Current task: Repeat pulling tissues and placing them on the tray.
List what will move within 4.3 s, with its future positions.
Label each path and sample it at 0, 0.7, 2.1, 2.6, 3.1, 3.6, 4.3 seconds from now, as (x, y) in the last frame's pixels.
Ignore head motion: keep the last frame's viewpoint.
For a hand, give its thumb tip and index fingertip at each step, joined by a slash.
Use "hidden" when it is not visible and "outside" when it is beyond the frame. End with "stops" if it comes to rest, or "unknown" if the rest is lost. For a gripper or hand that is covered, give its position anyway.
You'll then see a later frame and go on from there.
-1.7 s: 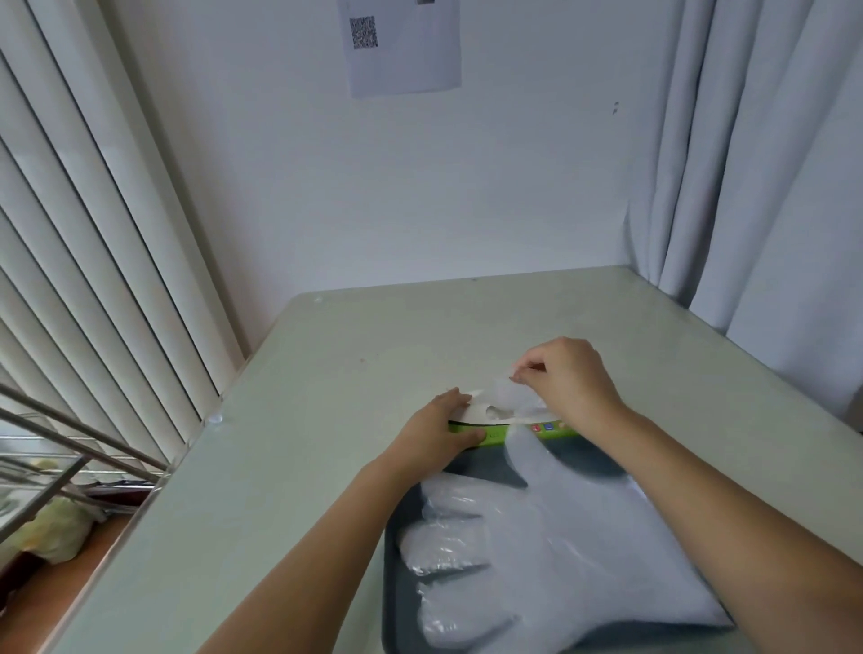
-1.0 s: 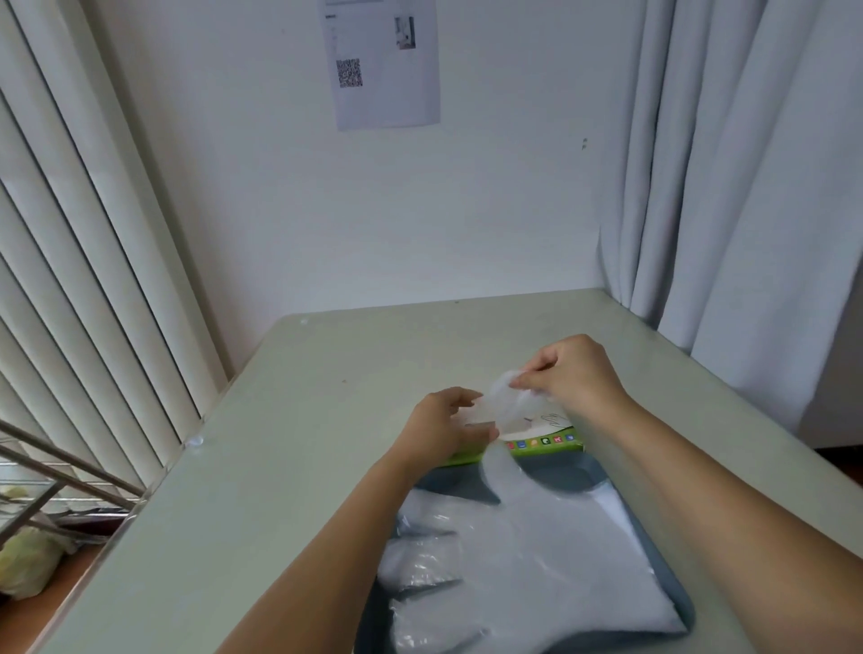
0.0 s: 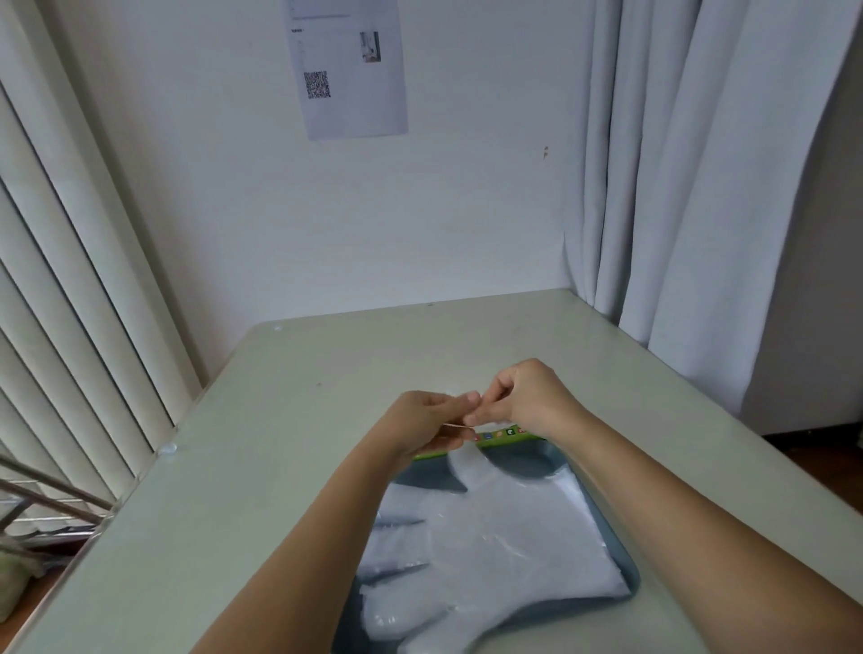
clear plastic glove: (463, 398) (460, 396) (507, 319) (506, 345) (505, 429) (481, 532) (494, 537)
left hand: (477, 394)/(478, 416) (418, 393)/(413, 413) (453, 426)/(446, 416) (461, 394)/(426, 329) (455, 427)/(448, 451) (426, 511)/(410, 526) (440, 485)/(454, 440)
right hand: (460, 423)/(479, 416) (510, 377)/(504, 385) (541, 286)/(527, 289) (545, 300)/(535, 307) (566, 357)/(559, 367) (560, 476)/(575, 498) (584, 513)/(587, 520)

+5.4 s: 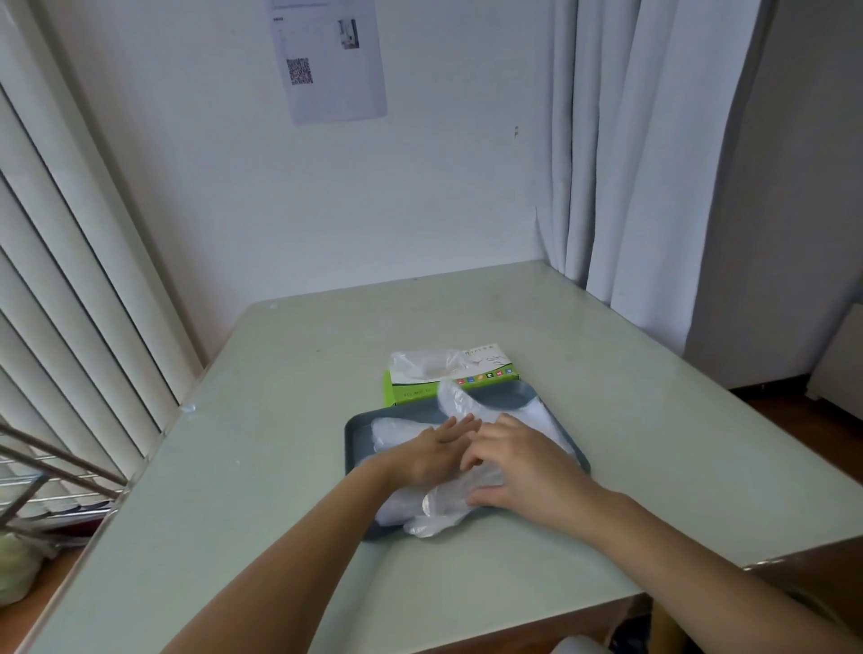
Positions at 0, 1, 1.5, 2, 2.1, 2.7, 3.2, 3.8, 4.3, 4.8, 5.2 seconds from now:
clear plastic glove: (456, 491) (488, 456) (479, 461) (467, 464) stops
clear plastic glove: (425, 364) (425, 364) (425, 364) (425, 364) (425, 364) (403, 360) (428, 322) (447, 292) (531, 337) (597, 339) (544, 385)
left hand: (469, 450)/(475, 420) (471, 443)/(480, 421) (493, 473)/(484, 414) (422, 453)/(417, 428) (405, 409)/(401, 392) (407, 388)/(397, 372) (401, 389)/(400, 363) (351, 259)/(422, 302) (471, 323)/(472, 326) (527, 329)/(523, 332) (497, 319)/(494, 324)
right hand: (461, 491)/(458, 466) (437, 566)/(447, 554) (490, 451)/(483, 413) (474, 438)/(486, 412) (469, 397)/(479, 379) (396, 385)/(410, 366) (429, 296)/(429, 311) (474, 197)/(474, 211) (554, 235)/(560, 254) (597, 225)/(604, 249) (605, 248)/(551, 321)

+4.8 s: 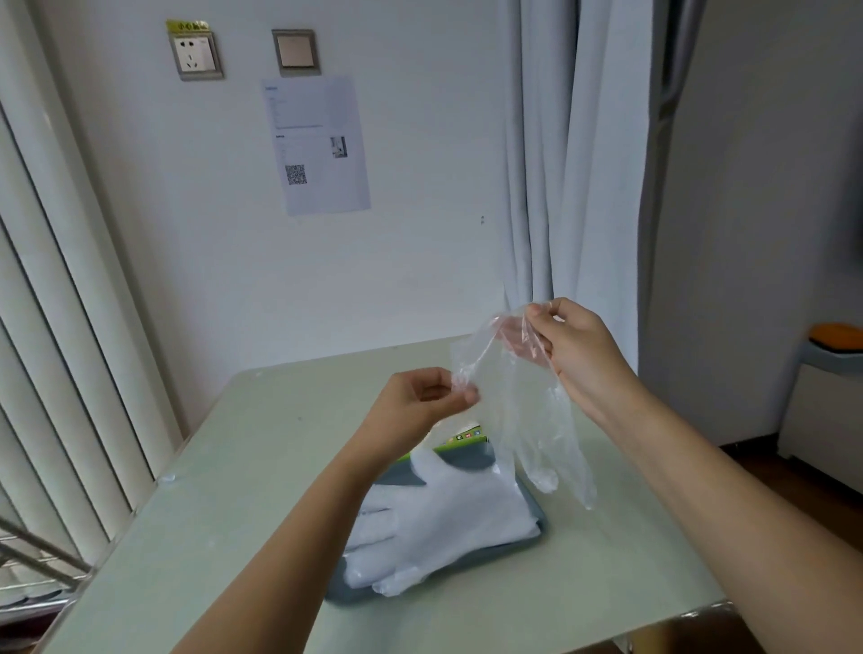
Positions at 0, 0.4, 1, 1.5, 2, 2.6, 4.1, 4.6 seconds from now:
clear plastic glove: (519, 402) (471, 441) (425, 448) (436, 419) (421, 441) (432, 519) stops
left hand: (476, 394)/(473, 397) (447, 387)/(446, 391) (414, 388)/(421, 408) (409, 445)/(418, 453) (378, 445)/(375, 457) (384, 509)/(377, 513) (391, 496)/(392, 501) (378, 507)/(365, 504)
right hand: (528, 310)/(532, 328) (518, 332)/(492, 388) (436, 389)/(446, 393) (454, 360)/(453, 367) (472, 429)/(476, 433) (495, 491)/(504, 493) (494, 494)/(504, 495) (495, 497)/(506, 488)

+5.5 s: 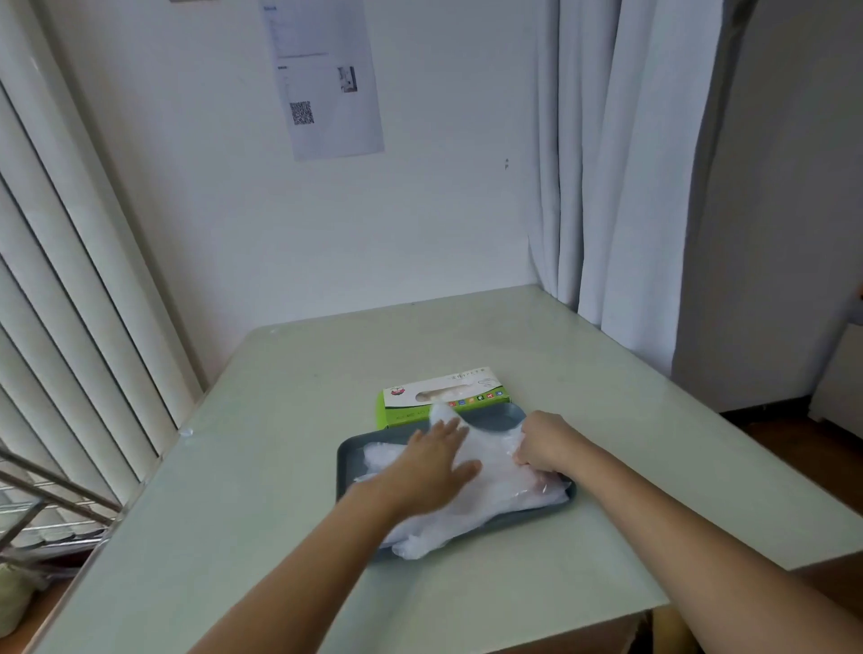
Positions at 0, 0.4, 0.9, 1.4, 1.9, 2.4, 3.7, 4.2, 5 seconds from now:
clear plastic glove: (475, 483) (464, 482) (447, 486) (461, 481) stops
clear plastic glove: hidden hidden hidden hidden (427, 399) (435, 395) (453, 364) (433, 359) (435, 367)
left hand: (476, 456)/(464, 417) (485, 485)/(470, 439) (433, 485)/(409, 454) (424, 405)/(408, 379) (424, 408)/(408, 378) (423, 408)/(408, 378) (423, 407)/(407, 378) (423, 407)/(408, 379) (431, 354)/(430, 371)
right hand: (522, 456)/(526, 451) (480, 430)/(466, 411) (472, 453)/(478, 436) (430, 398)/(423, 403) (432, 396)/(433, 404) (443, 380)/(442, 389) (481, 347)/(476, 354) (426, 366)/(442, 342) (429, 363)/(431, 363)

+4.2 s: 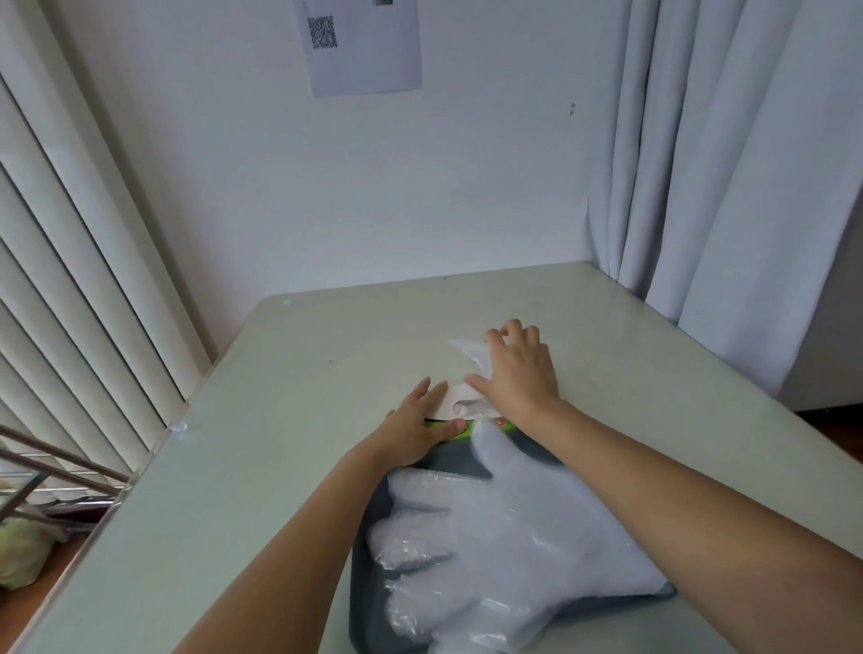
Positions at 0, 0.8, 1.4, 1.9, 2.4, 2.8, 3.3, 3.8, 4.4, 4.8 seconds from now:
clear plastic glove: (476, 359) (484, 375) (496, 375) (501, 368) (520, 364) (532, 359) (593, 298) (629, 296) (683, 421) (728, 623)
left hand: (463, 421)/(443, 380) (478, 358)/(475, 378) (465, 363)/(469, 371) (478, 354)/(478, 357) (475, 387)/(486, 365) (447, 398)/(464, 399) (453, 414)/(455, 415) (541, 289)/(529, 286) (629, 442)/(585, 444) (558, 445)/(524, 450)
right hand: (468, 367)/(488, 337) (476, 370)/(478, 369) (511, 347)/(507, 354) (507, 338)/(501, 342) (534, 340)/(530, 342) (599, 323)/(591, 321) (664, 244)/(654, 239) (658, 199)/(654, 204) (719, 228)/(707, 246) outside/(706, 405)

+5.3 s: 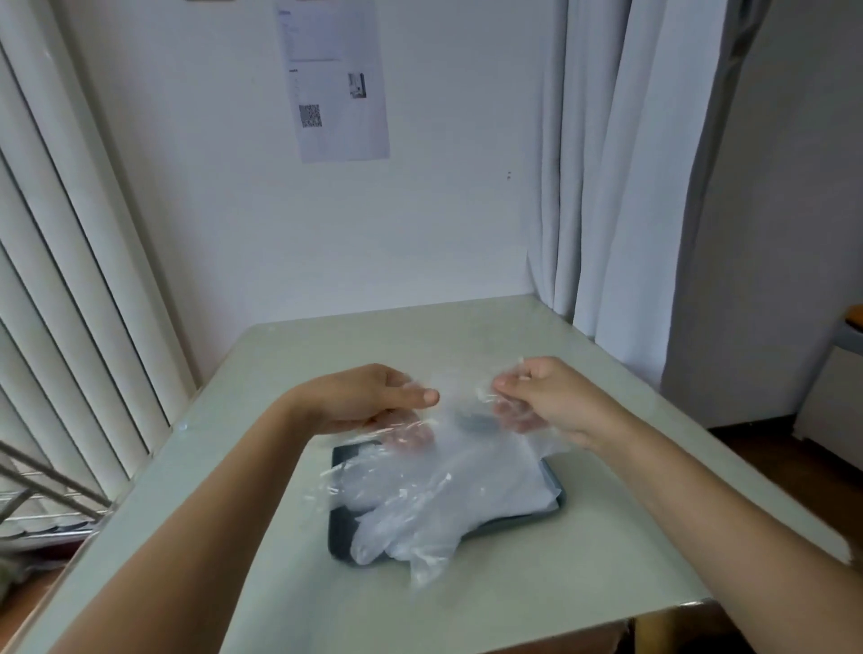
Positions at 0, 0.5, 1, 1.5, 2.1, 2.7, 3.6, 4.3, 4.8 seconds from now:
clear plastic glove: (445, 458) (450, 489) (467, 494) (446, 483) (449, 490) stops
clear plastic glove: (441, 387) (441, 387) (441, 387) (441, 387) (441, 387) (441, 387) (451, 328) (474, 352) (463, 373)
left hand: (442, 402)/(402, 419) (413, 458)/(407, 462) (474, 444)/(467, 423) (472, 483)/(466, 442) (393, 525)/(405, 456) (401, 415)/(395, 395) (410, 410)/(407, 394) (459, 327)/(445, 339) (429, 341)/(410, 336)
right hand: (493, 383)/(489, 392) (507, 427)/(508, 439) (516, 430)/(519, 444) (476, 427)/(466, 411) (440, 507)/(457, 439) (451, 407)/(466, 382) (473, 307)/(468, 321) (492, 329)/(490, 319) (533, 319)/(518, 336)

